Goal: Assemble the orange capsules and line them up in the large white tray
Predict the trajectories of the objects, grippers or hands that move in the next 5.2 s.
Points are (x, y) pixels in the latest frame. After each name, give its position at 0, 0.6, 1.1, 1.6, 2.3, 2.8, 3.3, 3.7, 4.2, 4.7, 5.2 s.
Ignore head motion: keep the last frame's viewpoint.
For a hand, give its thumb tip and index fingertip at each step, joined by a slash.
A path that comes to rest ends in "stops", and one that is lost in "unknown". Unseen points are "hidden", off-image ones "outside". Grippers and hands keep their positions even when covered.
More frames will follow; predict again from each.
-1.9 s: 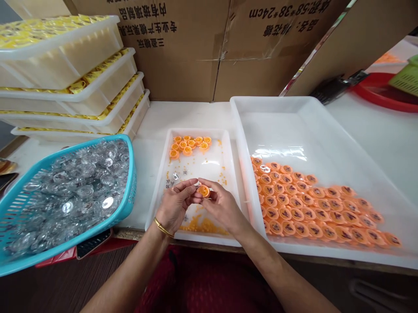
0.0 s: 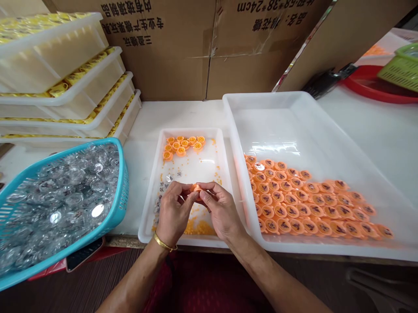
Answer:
orange capsule: (197, 188) (224, 190) (329, 170) hidden hidden hidden hidden (318, 177) stops
orange capsule: (197, 146) (197, 146) (197, 146) (197, 146) hidden hidden (196, 177) (193, 180) (196, 191) stops
clear printed capsule lid: (197, 186) (218, 188) hidden hidden hidden hidden hidden hidden hidden hidden hidden
clear printed capsule lid: hidden hidden hidden hidden hidden hidden hidden (175, 192) (179, 184) (178, 187) (183, 188)
left hand: (198, 190)/(196, 190) (218, 196)/(208, 187) (193, 196)/(190, 191) (186, 192)/(187, 191) (188, 203)/(192, 210) unknown
right hand: (200, 190)/(200, 186) (227, 185)/(221, 178) (331, 170)/(323, 167) (331, 169)/(325, 171) (198, 148)/(199, 140) (201, 175)/(198, 169) (207, 184)/(201, 180) (197, 185)/(193, 178) (203, 196)/(195, 190) (199, 198)/(195, 189) (200, 197)/(193, 187)

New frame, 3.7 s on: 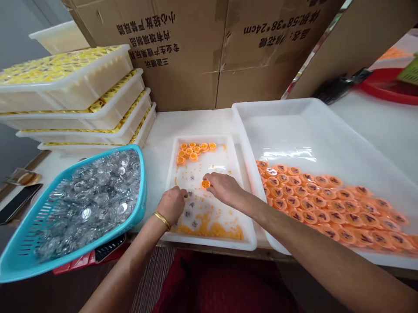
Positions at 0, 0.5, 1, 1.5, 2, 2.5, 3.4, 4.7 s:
orange capsule: (206, 183) (208, 194) (209, 194) (209, 193) (210, 191) (209, 192) (215, 187) (363, 177)
clear printed capsule lid: (189, 194) (194, 186) (194, 189) (198, 189) (205, 190) (208, 190) (212, 187) hidden
left hand: (182, 198)/(188, 198) (194, 187)/(195, 184) (193, 186)/(193, 185) (198, 188)/(198, 186) (203, 186)/(204, 185) (209, 186)/(210, 185) (214, 187)/(212, 183) (208, 200)/(206, 192)
right hand: (209, 188)/(206, 181) (216, 199)/(208, 193) (213, 200)/(209, 191) (214, 199)/(207, 189) (212, 197)/(206, 187) (211, 195)/(205, 187) (214, 188)/(210, 183) (354, 176)/(346, 173)

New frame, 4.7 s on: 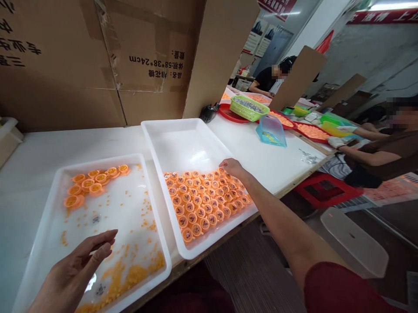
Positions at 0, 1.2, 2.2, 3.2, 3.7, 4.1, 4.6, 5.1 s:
orange capsule: (222, 170) (204, 179) stops
orange capsule: (96, 190) (96, 190) (104, 198) (115, 215) (121, 217) (125, 220) (114, 231) (121, 222)
left hand: (107, 247)/(111, 234) (80, 237)/(86, 232) (88, 252)/(95, 241) (99, 245)/(101, 231) (129, 272)/(138, 265) (118, 255)/(122, 258) (110, 227)/(113, 226) (108, 263)/(110, 263)
right hand: (221, 169)/(218, 168) (91, 196)/(96, 185) (110, 198)/(110, 200) (113, 224)/(120, 223) (127, 221)/(127, 224) (131, 223)/(132, 227) (118, 234)/(124, 236) (125, 225)/(129, 226)

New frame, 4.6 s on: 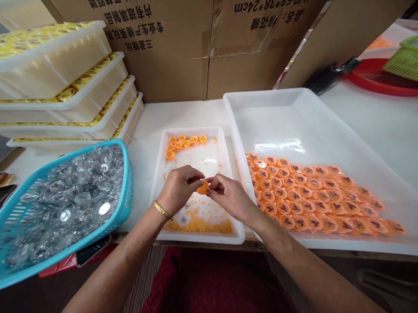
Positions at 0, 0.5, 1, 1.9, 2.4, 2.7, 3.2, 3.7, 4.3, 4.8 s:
orange capsule: (202, 186) (208, 181) (207, 182) (205, 181) (205, 180) (205, 182) (209, 182) (210, 181) (213, 181) (266, 150)
clear printed capsule lid: hidden hidden hidden (194, 181) (189, 178) (204, 180) (209, 179) (210, 179) (213, 178) hidden
left hand: (203, 181)/(206, 181) (198, 206)/(198, 207) (182, 193)/(183, 199) (189, 175)/(192, 179) (188, 179)/(190, 178) (206, 176)/(202, 178) (211, 175)/(205, 179) (213, 179)/(210, 186) (218, 185)/(214, 184) (206, 189)/(205, 184)
right hand: (207, 189)/(213, 193) (213, 185)/(217, 187) (211, 187)/(216, 188) (211, 186)/(212, 188) (211, 186)/(213, 186) (211, 187)/(213, 188) (211, 181)/(214, 178) (216, 178)/(218, 172) (215, 181)/(215, 173) (268, 147)/(264, 146)

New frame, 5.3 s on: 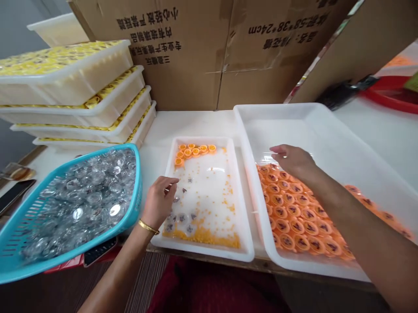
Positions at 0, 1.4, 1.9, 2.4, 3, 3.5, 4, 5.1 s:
orange capsule: (212, 149) (208, 178) (199, 196) (199, 195) (213, 184) (214, 184) (214, 182) (210, 185)
left hand: (177, 184)/(182, 182) (186, 186)/(189, 188) (184, 192)/(190, 190) (191, 196)/(199, 189) (201, 196)/(211, 185) (201, 192)/(211, 183) (201, 192)/(205, 186) (195, 184)/(195, 179)

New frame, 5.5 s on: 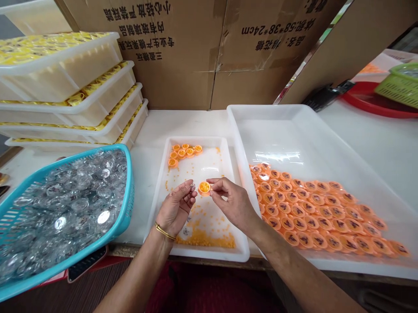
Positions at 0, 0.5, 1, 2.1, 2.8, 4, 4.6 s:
clear printed capsule lid: (193, 187) (204, 186) (204, 187) (211, 181) (212, 186) hidden hidden
left hand: (190, 186)/(192, 181) (205, 184)/(202, 181) (207, 184)/(202, 185) (214, 186)/(213, 182) (219, 197)/(211, 193) (201, 192)/(201, 188) (178, 189)/(178, 184)
right hand: (211, 191)/(212, 192) (211, 192)/(211, 192) (210, 193)/(210, 195) (215, 186)/(221, 180) (214, 189)/(210, 183) unknown

